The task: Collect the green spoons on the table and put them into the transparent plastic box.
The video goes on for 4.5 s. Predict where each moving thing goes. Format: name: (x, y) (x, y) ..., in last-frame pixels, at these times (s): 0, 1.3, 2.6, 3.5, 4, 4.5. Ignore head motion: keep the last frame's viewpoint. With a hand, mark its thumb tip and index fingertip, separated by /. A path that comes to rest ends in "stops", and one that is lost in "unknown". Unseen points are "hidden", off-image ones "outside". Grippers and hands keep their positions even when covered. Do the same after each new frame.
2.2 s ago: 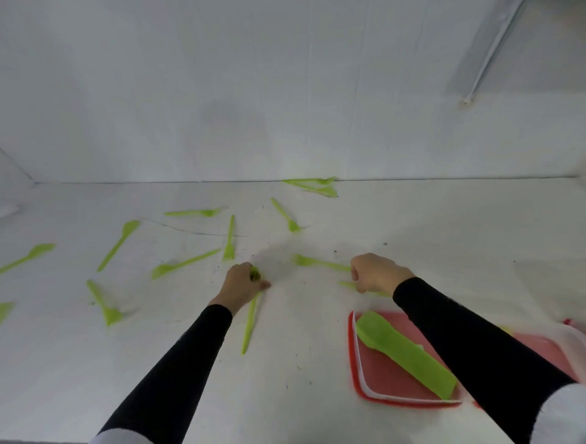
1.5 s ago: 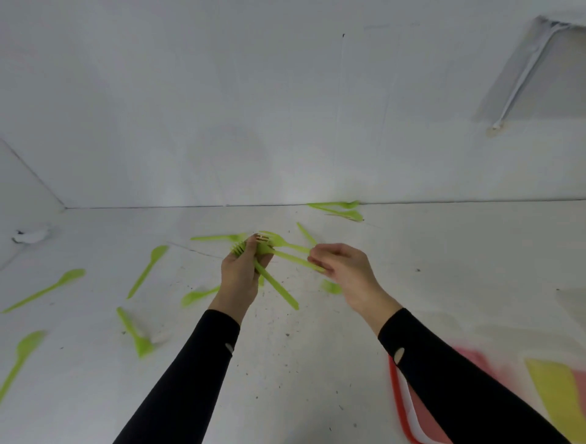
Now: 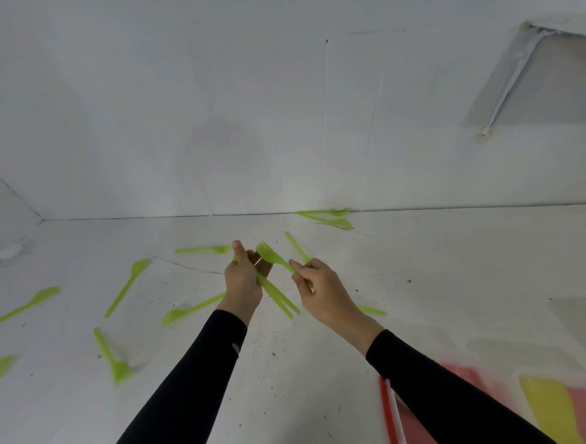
bunch of green plastic forks: (267, 285) (273, 249) (272, 226) (267, 334) (303, 383) (280, 414)
green plastic fork: (364, 309) (330, 294) (357, 199) (315, 236) hidden hidden
green plastic fork: (325, 212) (325, 212) (312, 231) hidden hidden hidden
green plastic fork: (329, 222) (329, 222) (312, 234) hidden hidden hidden
left hand: (236, 243)/(257, 253) (313, 265)/(321, 256) (280, 204)/(288, 201) (306, 287)/(292, 292) (282, 302)/(295, 311) (212, 361)/(253, 357)
right hand: (295, 272)/(291, 253) (330, 299)/(324, 291) (330, 217)/(330, 217) (280, 261)/(276, 262) (294, 365)/(308, 339) (301, 407)/(300, 390)

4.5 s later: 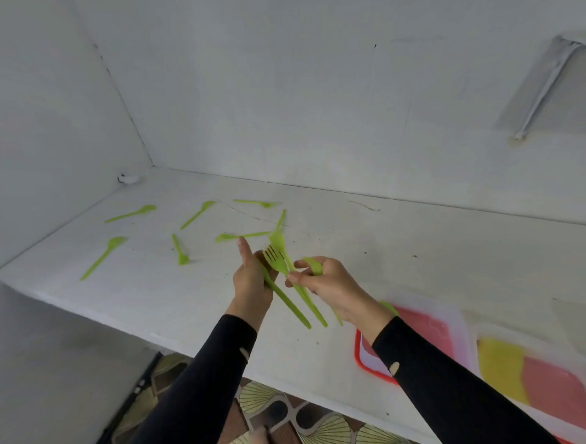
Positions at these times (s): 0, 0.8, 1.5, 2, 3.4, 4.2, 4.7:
bunch of green plastic forks: (277, 290) (237, 272) (160, 252) (108, 266) (134, 222) (127, 220) (144, 213)
green plastic fork: (179, 250) (179, 250) (181, 251) (182, 252) (170, 234) hidden hidden
green plastic fork: (103, 257) (103, 257) (103, 257) (103, 257) (137, 221) hidden hidden
left hand: (243, 237)/(269, 252) (208, 226)/(231, 246) (154, 201)/(163, 226) (111, 220)/(111, 233) (151, 190)/(157, 208) (145, 203)/(140, 202) (164, 197)/(161, 196)
right hand: (290, 273)/(293, 267) (244, 259)/(235, 251) (171, 230)/(171, 228) (159, 234)/(158, 236) (155, 197)/(153, 195) (195, 195)/(207, 197) (192, 193)/(194, 194)

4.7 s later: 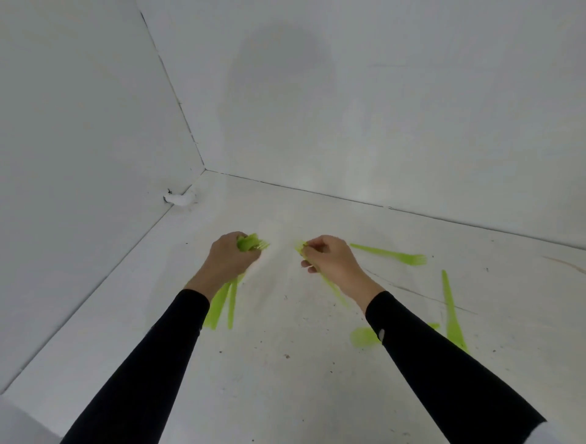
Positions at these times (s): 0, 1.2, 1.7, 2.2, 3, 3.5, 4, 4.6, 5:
bunch of green plastic forks: (229, 284) (428, 370) (496, 380) (502, 392) (384, 372) (317, 349) (305, 326) (438, 374) outside
green plastic fork: (451, 311) (451, 311) (451, 311) (451, 311) (453, 311) (446, 271) (440, 234) (517, 292) outside
green plastic fork: (389, 254) (389, 254) (389, 254) (389, 254) (389, 254) (392, 252) (388, 233) (504, 331) outside
green plastic fork: (375, 336) (375, 336) (375, 336) (375, 336) (375, 336) (388, 324) (379, 296) hidden hidden
left hand: (256, 252)/(251, 251) (447, 288)/(431, 299) (454, 287)/(485, 314) (471, 333)/(470, 308) (409, 306)/(413, 304) (373, 346)/(369, 328) (353, 307)/(357, 304) (510, 323)/(512, 316) outside
right hand: (305, 251)/(306, 250) (436, 322)/(404, 351) (496, 358)/(474, 364) (513, 384)/(493, 377) (506, 347)/(452, 321) (447, 272)/(449, 274) (433, 245)/(440, 247) (531, 328)/(517, 320) outside

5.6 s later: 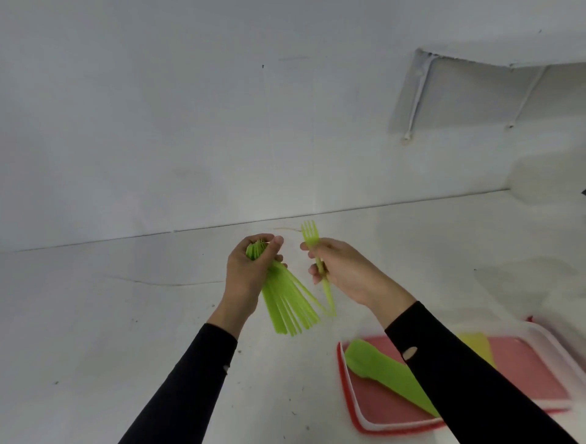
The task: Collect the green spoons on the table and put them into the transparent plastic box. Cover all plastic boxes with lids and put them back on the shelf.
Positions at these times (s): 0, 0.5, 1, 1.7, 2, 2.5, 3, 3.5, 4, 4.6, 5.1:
bunch of green plastic forks: (279, 288) (316, 279) (323, 278) (406, 285) (416, 285) (404, 325) (406, 358) (382, 355) (351, 297) (372, 300) hidden
stack of green plastic spoons: (394, 375) (394, 375) (394, 375) (394, 375) (394, 375) (394, 375) (394, 375) (378, 354) (353, 297) (360, 297) hidden
square clear plastic box: (396, 380) (396, 380) (396, 380) (396, 380) (396, 380) (396, 380) (396, 380) (397, 358) (374, 291) (435, 316) (435, 316)
square red lid: (394, 389) (394, 389) (394, 389) (394, 389) (394, 389) (394, 389) (394, 389) (394, 389) (394, 389) (383, 362) (366, 287)
left hand: (281, 238)/(276, 240) (323, 229)/(312, 232) (330, 226)/(317, 230) (399, 236)/(403, 239) (403, 290)/(390, 288) (421, 322)/(405, 313) (415, 369)/(391, 347) (336, 351)/(333, 346) (316, 287)/(314, 287) (338, 342)/(329, 331) (333, 301)/(327, 294)
right hand: (311, 250)/(300, 251) (316, 264)/(312, 248) (316, 283)/(321, 258) (400, 309)/(399, 253) (415, 311)/(414, 261) (418, 352)/(396, 290) (417, 313)/(395, 292) (405, 298)/(389, 299) (395, 263)/(388, 258) (419, 322)/(422, 321) (404, 314)/(397, 297)

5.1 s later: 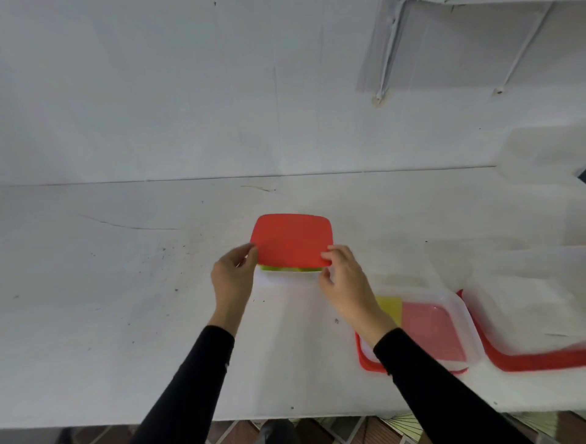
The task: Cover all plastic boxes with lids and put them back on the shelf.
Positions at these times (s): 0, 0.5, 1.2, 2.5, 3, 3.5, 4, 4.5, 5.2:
clear box with yellow cutlery: (421, 330) (421, 330) (421, 330) (421, 330) (421, 330) (419, 327) (392, 307) (390, 322) (388, 322)
red lid with embossed panel: (414, 337) (414, 337) (414, 337) (414, 337) (414, 337) (414, 337) (402, 275) (397, 302) (394, 305)
left hand: (257, 250)/(254, 244) (252, 255)/(250, 244) (252, 261)/(251, 249) (257, 215)/(261, 237) (340, 292)/(343, 292) (346, 305)/(354, 308) (346, 279)/(355, 275) (334, 315)/(347, 313) (343, 302)/(348, 285)
right hand: (324, 270)/(323, 254) (323, 255)/(319, 253) (327, 259)/(330, 252) (328, 216)/(322, 228) (424, 274)/(412, 264) (488, 325)/(475, 293) (461, 293)/(445, 285) (440, 332)/(444, 314) (429, 337)/(441, 308)

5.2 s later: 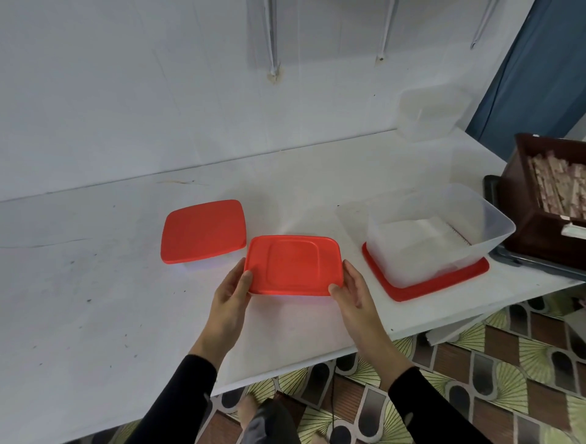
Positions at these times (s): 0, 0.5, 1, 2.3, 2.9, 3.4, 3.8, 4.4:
red lid with embossed panel: (294, 265) (302, 278) (298, 280) (285, 278) stops
large clear plastic box: (435, 234) (435, 234) (435, 234) (395, 181) (400, 183) (400, 183) (392, 178) (390, 181)
large red lid: (425, 264) (425, 264) (425, 264) (425, 264) (426, 247) (404, 149) (390, 161) (388, 168)
left hand: (251, 273)/(256, 257) (260, 274)/(263, 257) (255, 247)/(256, 254) (344, 161)/(331, 160) (391, 237)/(367, 246) (351, 157)/(344, 159) (344, 176)/(326, 168) (344, 189)/(331, 179)
right hand: (331, 287)/(340, 260) (334, 241)/(333, 258) (331, 238)/(331, 259) (438, 155)/(437, 150) (457, 213)/(462, 210) (444, 139)/(437, 136) (429, 166)/(431, 148) (435, 168)/(434, 156)

